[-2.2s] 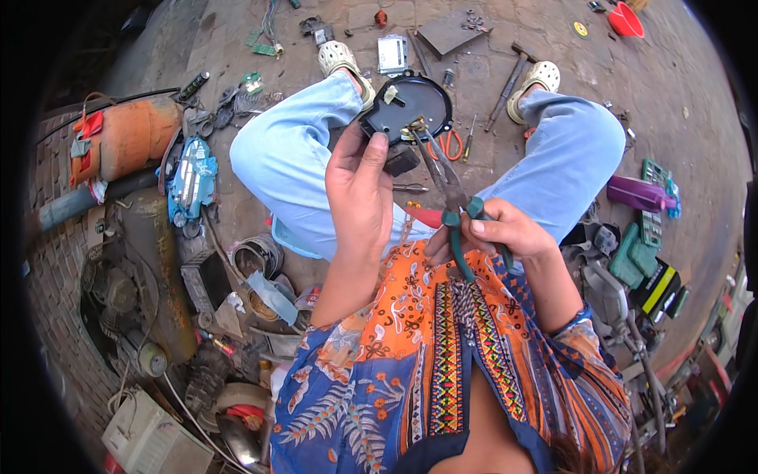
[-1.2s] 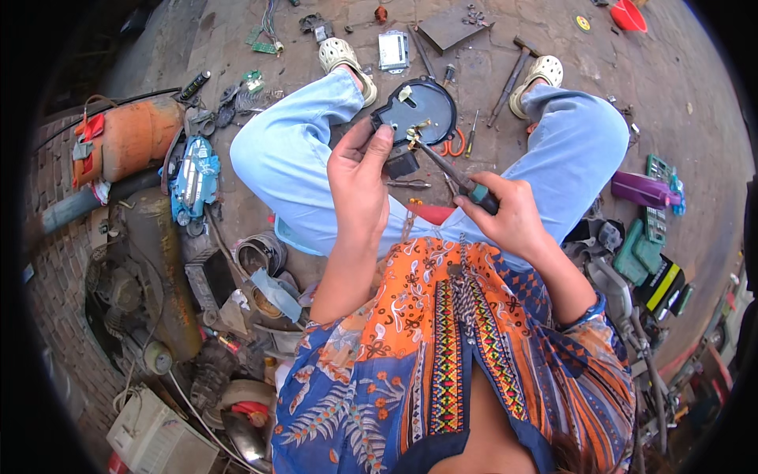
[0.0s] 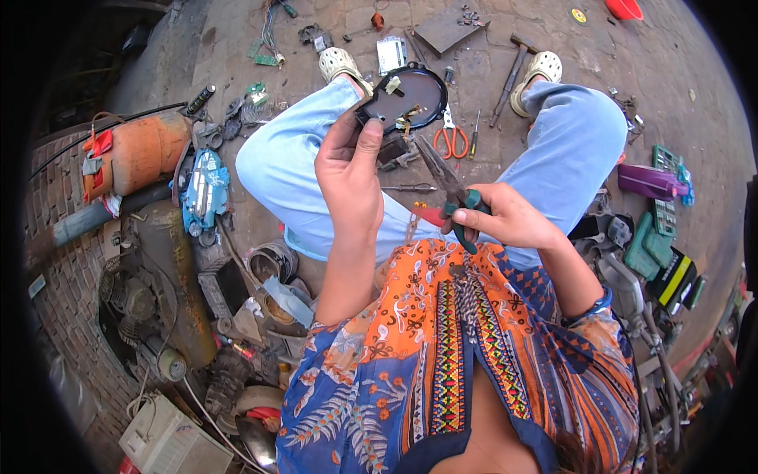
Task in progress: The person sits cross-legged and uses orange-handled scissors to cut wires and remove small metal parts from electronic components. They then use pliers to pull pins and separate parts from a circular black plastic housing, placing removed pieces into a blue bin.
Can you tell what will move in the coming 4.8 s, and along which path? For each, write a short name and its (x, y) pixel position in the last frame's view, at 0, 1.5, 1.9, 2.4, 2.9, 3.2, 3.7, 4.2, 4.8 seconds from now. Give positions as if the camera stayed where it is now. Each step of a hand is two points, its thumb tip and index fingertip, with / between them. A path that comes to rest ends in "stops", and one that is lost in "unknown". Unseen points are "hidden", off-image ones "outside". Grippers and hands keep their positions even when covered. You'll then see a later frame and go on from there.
green-handled long-nose pliers: (458, 196) (458, 203) (462, 204) (466, 176) (466, 178) (472, 164) (447, 132) (438, 135) (443, 156)
round black plastic housing: (405, 100) (425, 102) (434, 112) (430, 113) (444, 108) (444, 111) (416, 88) (418, 77) (442, 60)
left hand: (374, 125)/(368, 103) (394, 125)/(387, 102) (397, 127)/(393, 104) (397, 126)/(394, 109) (416, 123)/(413, 105) (416, 122)/(412, 107) (398, 96)/(393, 88) (398, 83)/(398, 76) (412, 76)/(406, 62)
right hand: (455, 214)/(458, 222) (464, 199)/(445, 230) (452, 211)/(464, 237) (446, 185)/(460, 185) (447, 189)/(453, 211) (451, 169)/(463, 169) (437, 137)/(454, 141) (424, 137)/(433, 154) (444, 136)/(445, 188)

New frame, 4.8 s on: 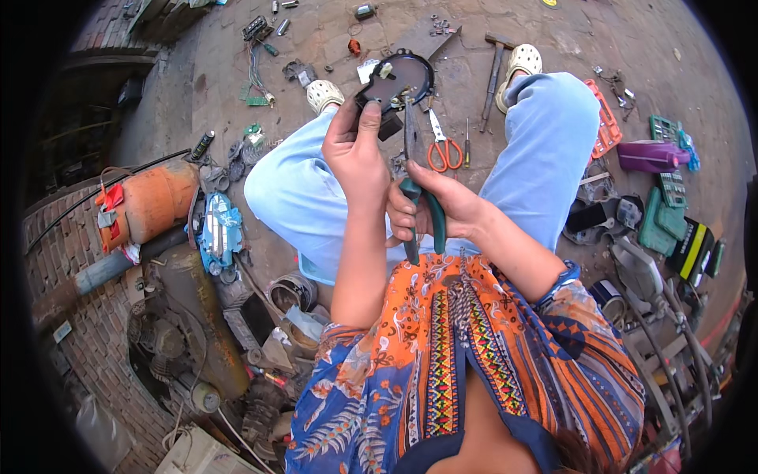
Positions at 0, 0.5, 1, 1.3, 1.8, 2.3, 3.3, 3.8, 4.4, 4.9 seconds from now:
green-handled long-nose pliers: (415, 175) (429, 183) (432, 185) (434, 182) (435, 181) (431, 121) (466, 124) (485, 113) (473, 128) (461, 132)
round black plastic housing: (398, 83) (403, 90) (407, 91) (410, 92) (414, 91) (390, 97) (427, 50) (442, 51) (438, 51) (433, 50)
right hand: (414, 155)/(420, 206) (422, 163)/(417, 226) (425, 167)/(416, 225) (426, 166)/(423, 225) (426, 159)/(440, 215) (428, 131)/(455, 130) (450, 141)/(464, 163) (474, 136)/(510, 143) (461, 139)/(471, 177) (450, 135)/(461, 172)

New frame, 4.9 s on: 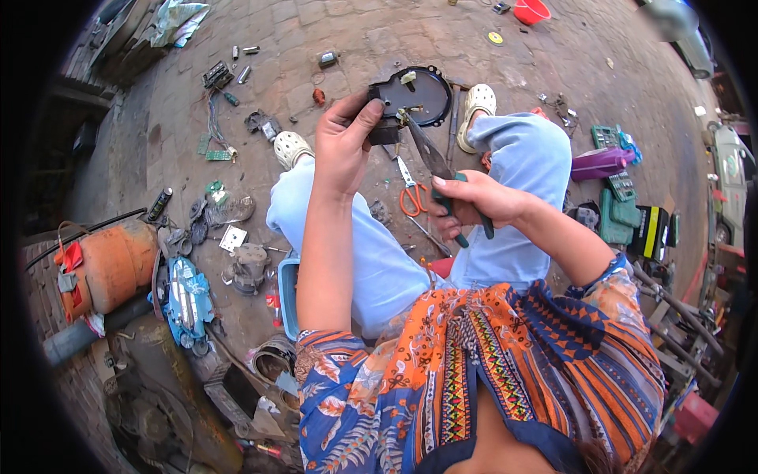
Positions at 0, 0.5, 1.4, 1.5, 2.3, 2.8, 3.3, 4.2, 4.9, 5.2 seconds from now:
green-handled long-nose pliers: (443, 174) (446, 150) (437, 149) (437, 152) (436, 157) (453, 100) (450, 141) (442, 151) (429, 137) (429, 153)
round black plastic housing: (413, 98) (410, 110) (402, 90) (402, 93) (406, 98) (471, 30) (454, 54) (416, 86) (406, 76) (409, 82)
left hand: (374, 105)/(379, 92) (381, 107)/(382, 98) (371, 92)/(375, 83) (369, 94)/(374, 84) (372, 96)/(377, 83) (456, 175)/(453, 180) (363, 127)/(368, 120) (381, 84)/(390, 82) (373, 78)/(382, 80) (368, 84)/(378, 81)
right hand: (434, 178)/(446, 211) (436, 164)/(466, 176) (421, 153)/(442, 180) (422, 157)/(443, 185) (422, 160)/(442, 188) (437, 93)/(433, 125) (436, 165)/(423, 178) (429, 165)/(447, 181) (419, 153)/(417, 159) (417, 165)/(427, 192)

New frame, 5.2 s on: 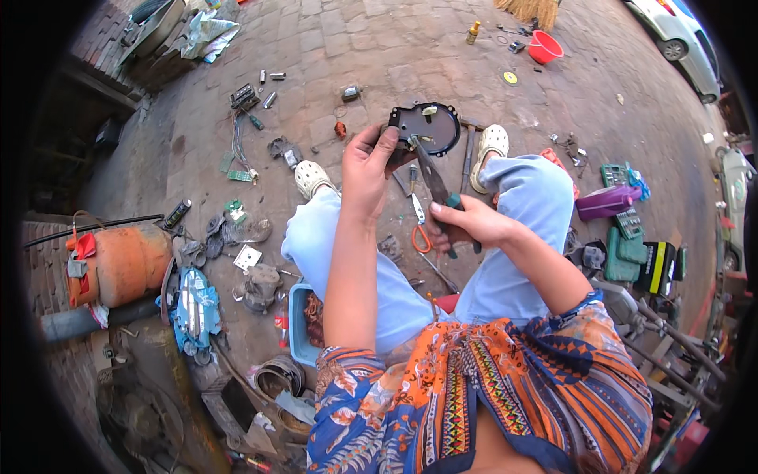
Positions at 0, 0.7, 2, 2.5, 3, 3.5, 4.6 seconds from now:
green-handled long-nose pliers: (442, 196) (427, 203) (451, 214) (469, 184) (469, 151) (459, 161) (474, 140)
round black plastic housing: (426, 129) (427, 115) (454, 121) (442, 128) (426, 110) (427, 106) (425, 132)
left hand: (390, 129)/(399, 127) (397, 126)/(397, 111) (421, 127)/(423, 113) (413, 127)/(414, 118) (402, 114)/(405, 107) (400, 110)/(406, 107) (373, 101)/(381, 103)
right hand: (430, 206)/(438, 231) (434, 189)/(436, 237) (457, 207)/(435, 245) (459, 203)/(478, 214) (468, 172)/(486, 167) (450, 178)/(462, 185) (476, 158)/(495, 163)

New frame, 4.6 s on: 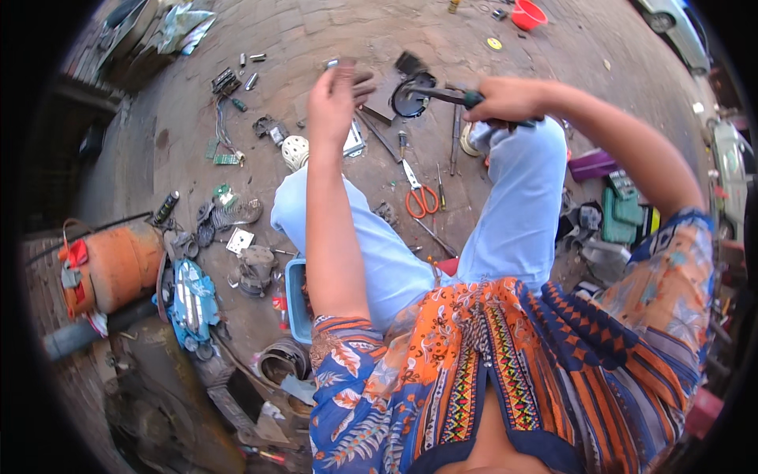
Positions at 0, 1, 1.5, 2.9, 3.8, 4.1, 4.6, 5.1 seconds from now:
green-handled long-nose pliers: (464, 98) (466, 150) (481, 134) (458, 138) (457, 141) (470, 134) (483, 140) (487, 145)
round black plastic housing: (412, 92) (414, 64) (386, 63) (400, 78) (416, 66) (419, 81) (434, 89) (437, 88)
left hand: (354, 63)/(363, 66) (389, 87)/(391, 92) (359, 71)/(369, 78) (390, 105)/(374, 94) (397, 90)/(387, 99) (405, 97)/(390, 108) (406, 106)/(407, 91) (411, 106)/(411, 87)
right hand: (467, 117)/(488, 122) (456, 160)/(467, 184) (481, 152)/(497, 143) (453, 155)/(475, 155) (442, 159)/(452, 151) (466, 149)/(479, 136) (481, 156)/(499, 147) (483, 164)/(497, 153)

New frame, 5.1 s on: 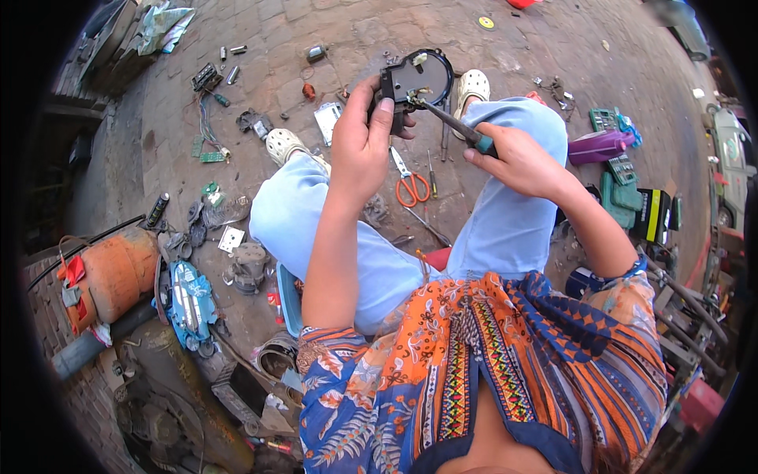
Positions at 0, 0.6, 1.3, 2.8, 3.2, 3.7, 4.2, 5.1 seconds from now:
green-handled long-nose pliers: (473, 135) (462, 149) (449, 160) (428, 128) (433, 100) (437, 98) (458, 105) (440, 99)
round black plastic housing: (417, 81) (411, 63) (417, 66) (380, 65) (369, 63) (386, 94) (376, 61) (350, 77)
left hand: (389, 101)/(390, 80) (387, 100)/(376, 72) (392, 105)/(388, 70) (362, 99)/(358, 79) (358, 95)/(354, 77) (367, 102)/(369, 88) (356, 85)/(357, 69) (335, 98)/(329, 83)
right hand: (469, 155)/(483, 143) (452, 163)/(461, 191) (443, 171)/(429, 196) (422, 145)/(440, 151) (446, 114)/(460, 104) (461, 89)/(460, 74) (455, 126)/(471, 122) (430, 112)/(426, 132)

